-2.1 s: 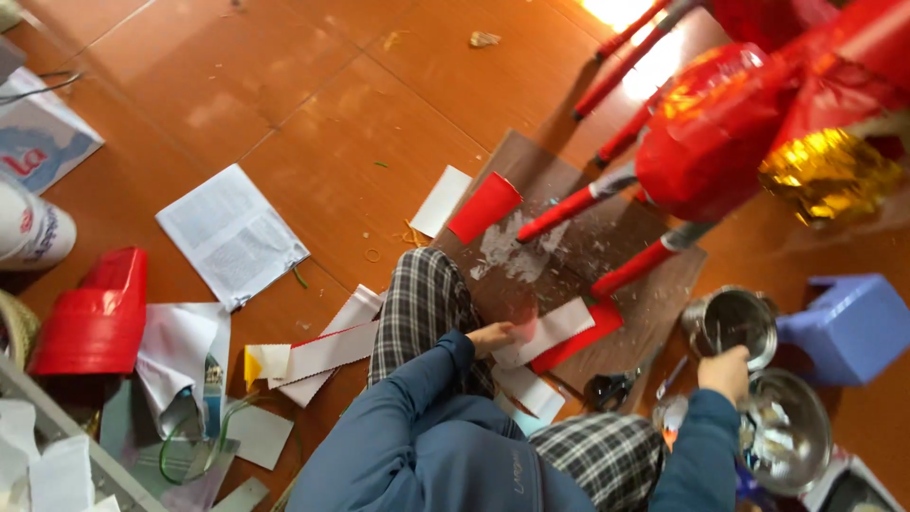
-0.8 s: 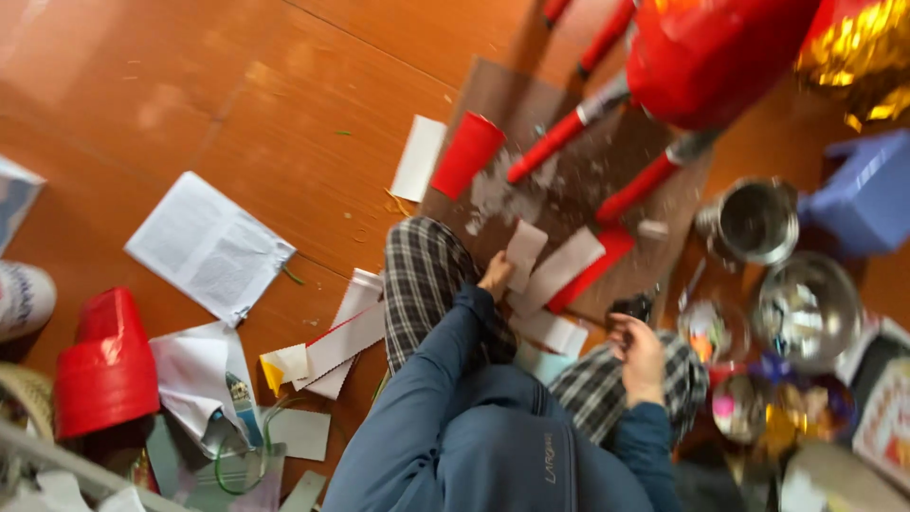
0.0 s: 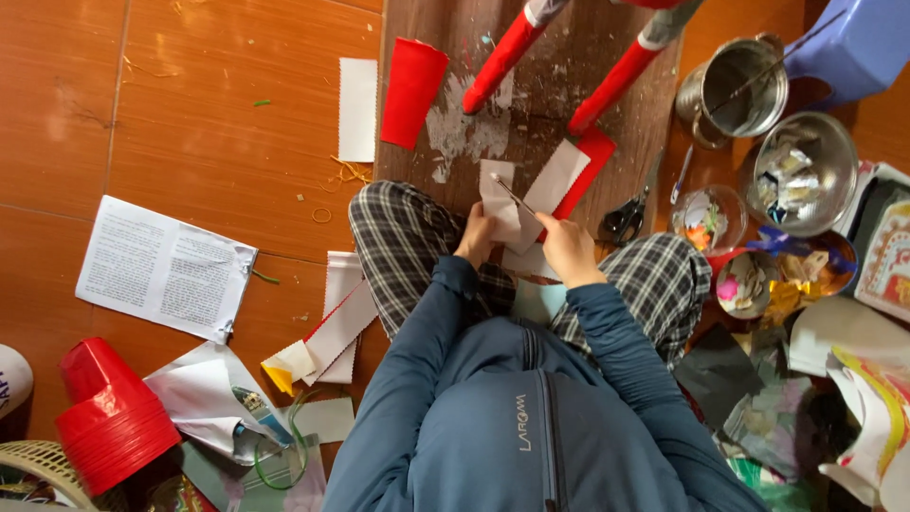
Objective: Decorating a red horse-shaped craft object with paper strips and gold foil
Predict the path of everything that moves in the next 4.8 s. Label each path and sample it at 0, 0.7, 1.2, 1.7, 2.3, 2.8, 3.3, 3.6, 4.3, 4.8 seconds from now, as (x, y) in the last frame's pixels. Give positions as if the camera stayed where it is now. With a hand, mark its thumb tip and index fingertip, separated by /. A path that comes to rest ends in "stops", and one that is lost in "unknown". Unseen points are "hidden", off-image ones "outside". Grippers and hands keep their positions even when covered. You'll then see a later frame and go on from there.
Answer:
thin glue stick applicator: (519, 202) (546, 240) (561, 228) (530, 200) (524, 195) (681, 195) (729, 158) stops
red paper strip with white back: (499, 199) (502, 176) (500, 190) (499, 200) (484, 198) (464, 184) (494, 184) (513, 174) outside outside
left hand: (500, 220)/(491, 195) (495, 185)/(493, 184) (495, 196)/(490, 195) (496, 206)/(492, 203) (480, 200)/(483, 186) (455, 183)/(462, 164) (481, 176)/(489, 185) (512, 176)/(524, 168) outside outside
right hand: (553, 230)/(535, 215) (576, 276)/(562, 260) (582, 266)/(573, 251) (544, 235)/(537, 209) (542, 234)/(538, 216) (692, 197)/(693, 189) (600, 176)/(610, 121) (564, 171)/(566, 170) outside outside

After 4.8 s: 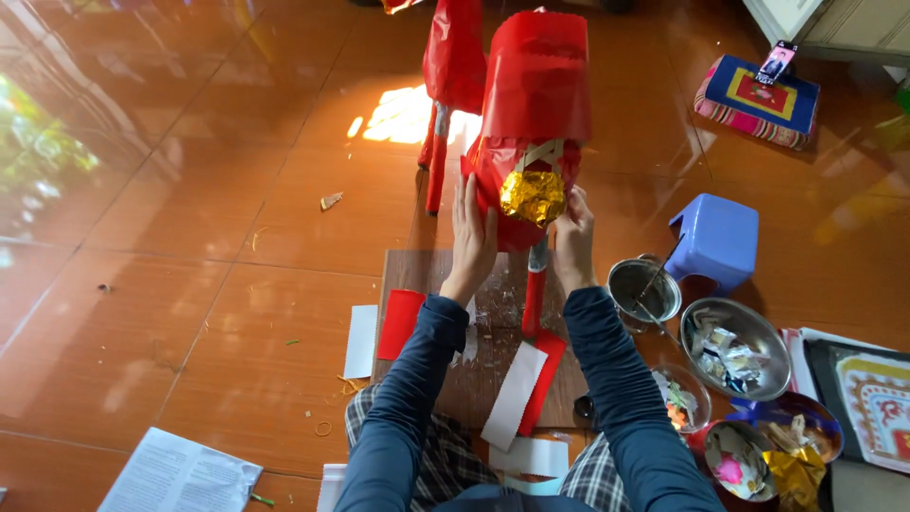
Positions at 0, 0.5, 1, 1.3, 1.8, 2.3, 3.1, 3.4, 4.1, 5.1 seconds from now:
thin glue stick applicator: (655, 320) (655, 320) (655, 320) (655, 320) (655, 320) (655, 320) (655, 320) (655, 320) (655, 320) (657, 296)
red paper strip with white back: (498, 202) (507, 231) (509, 230) (507, 235) (507, 238) (505, 239) (502, 219) (502, 219) hidden hidden
red paper strip with white back: (515, 395) (515, 395) (515, 395) (515, 395) (515, 395) (515, 395) (515, 395) (515, 395) (525, 387) (495, 381)
left hand: (492, 208)/(473, 174) (478, 194)/(464, 164) (468, 192)/(463, 161) (471, 192)/(466, 163) (469, 173)/(474, 151) (472, 176)/(479, 154) (431, 172)/(448, 161) (437, 338)/(444, 323) (485, 403)/(487, 403) (489, 399)/(483, 394)
right hand: (550, 198)/(544, 190) (556, 178)/(548, 183) (551, 169)/(544, 153) (544, 183)/(536, 166) (557, 167)/(547, 150) (531, 204)/(524, 186) (568, 215)/(555, 198) (530, 393)/(531, 389) (511, 423)/(506, 419) (654, 327)/(660, 317)

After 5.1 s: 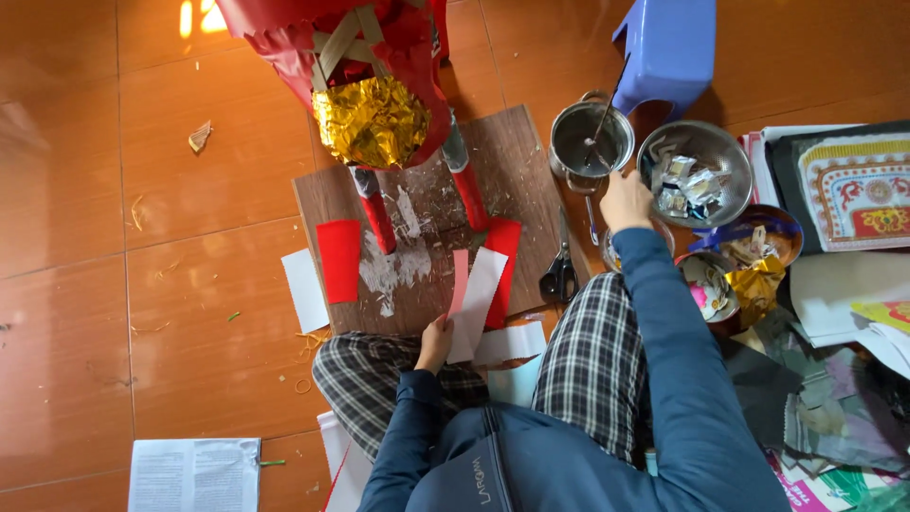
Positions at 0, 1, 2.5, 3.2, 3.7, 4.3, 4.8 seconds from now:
thin glue stick applicator: (604, 161) (526, 257) (456, 338) (424, 268) (421, 275) (559, 211) (562, 209)
red paper strip with white back: (459, 299) (436, 297) (407, 277) (419, 293) (422, 298) (416, 314) (421, 323)
left hand: (458, 319)/(452, 313) (443, 306)/(444, 297) (432, 298)/(430, 301) (438, 306)/(439, 305) (442, 308)/(437, 308) (430, 316)/(431, 319) (414, 305)/(432, 298)
right hand: (607, 192)/(612, 179) (546, 287)/(538, 286) (507, 363)/(492, 353) (460, 282)/(453, 275) (457, 290)/(449, 281) (568, 242)/(571, 226) (469, 287)/(452, 267)

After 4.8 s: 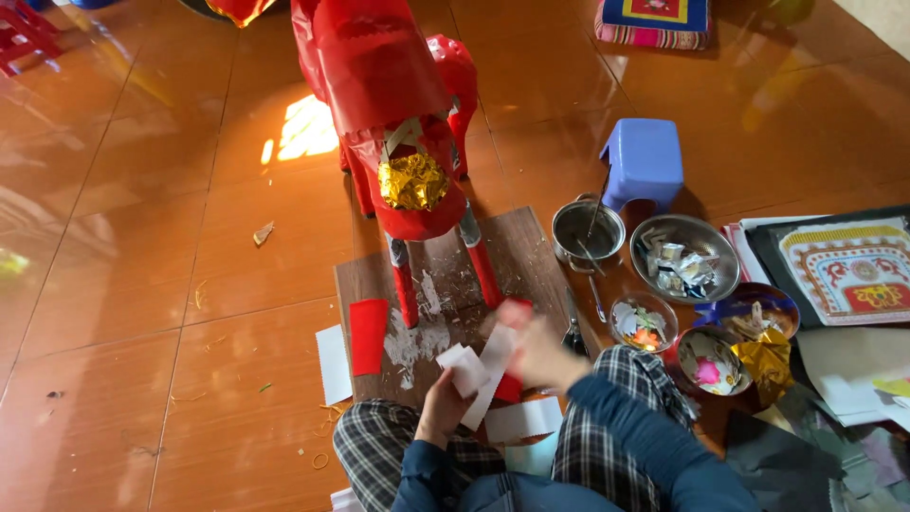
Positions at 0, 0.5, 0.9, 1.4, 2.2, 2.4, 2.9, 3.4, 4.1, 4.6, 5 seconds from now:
red paper strip with white back: (462, 368) (407, 322) (436, 248) (393, 101) (385, 111) (384, 110) (373, 118) (373, 118) (388, 112) (389, 126) (392, 124)
left hand: (449, 367)/(466, 362) (416, 341)/(447, 324) (366, 257)/(380, 264) (314, 129)/(317, 122) (321, 113)/(333, 113) (321, 110)/(333, 120) (329, 111)/(333, 107) (343, 116)/(312, 85) (375, 142)/(344, 106) (383, 165)/(344, 143) (389, 167)/(346, 142)
right hand: (503, 342)/(487, 323) (433, 345)/(432, 344) (511, 241)/(503, 237) (476, 78)/(465, 79) (449, 91)/(432, 85) (446, 91)/(431, 83) (433, 98)/(430, 86) (417, 102)/(414, 98) (419, 108)/(434, 62) (427, 123)/(436, 79) (430, 133)/(439, 90)

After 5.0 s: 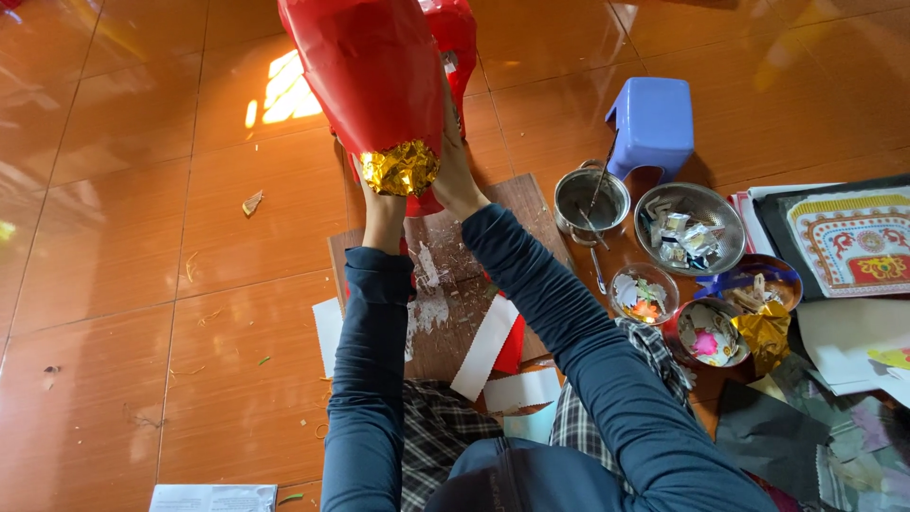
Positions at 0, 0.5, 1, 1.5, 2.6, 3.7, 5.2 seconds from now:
thin glue stick applicator: (594, 230) (594, 230) (594, 230) (594, 230) (594, 230) (594, 230) (569, 293)
red paper strip with white back: (391, 112) (393, 114) (356, 187) stops
red paper strip with white back: (485, 347) (485, 347) (485, 347) (485, 347) (474, 394) (494, 411) (487, 407)
left hand: (389, 158)/(343, 133) (402, 143)/(350, 113) (384, 269)/(365, 255) (461, 401)/(441, 390) (474, 396)/(471, 389) (482, 410)/(484, 396) (475, 414)/(471, 404)
right hand: (430, 123)/(439, 77) (413, 136)/(439, 91) (507, 287)/(508, 264) (525, 395)/(521, 391) (510, 424)/(487, 399) (551, 318)/(548, 302) (579, 299)/(579, 290)

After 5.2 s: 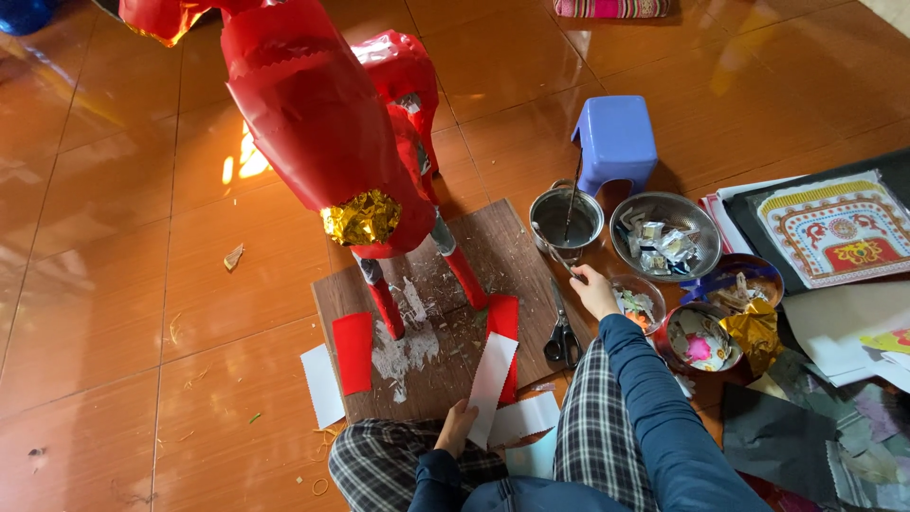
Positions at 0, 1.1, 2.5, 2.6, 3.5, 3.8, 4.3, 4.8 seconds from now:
thin glue stick applicator: (560, 257) (551, 230) (447, 327) (450, 347) (468, 347) (453, 328) (457, 341) (474, 320)
red paper strip with white back: (491, 390) (456, 376) (466, 355) (464, 357) (453, 349) stops
left hand: (479, 403)/(474, 394) (454, 393)/(458, 379) (465, 376)/(461, 375) (463, 377)/(462, 376) (452, 366)/(451, 365) (451, 366)/(450, 368) (455, 369)/(456, 368) (458, 373)/(467, 367)
right hand: (571, 279)/(571, 270) (572, 260)/(561, 256) (486, 345)/(476, 338) (492, 364)/(482, 358) (512, 374)/(497, 359) (488, 350)/(475, 338) (492, 364)/(474, 346) (497, 338)/(496, 326)

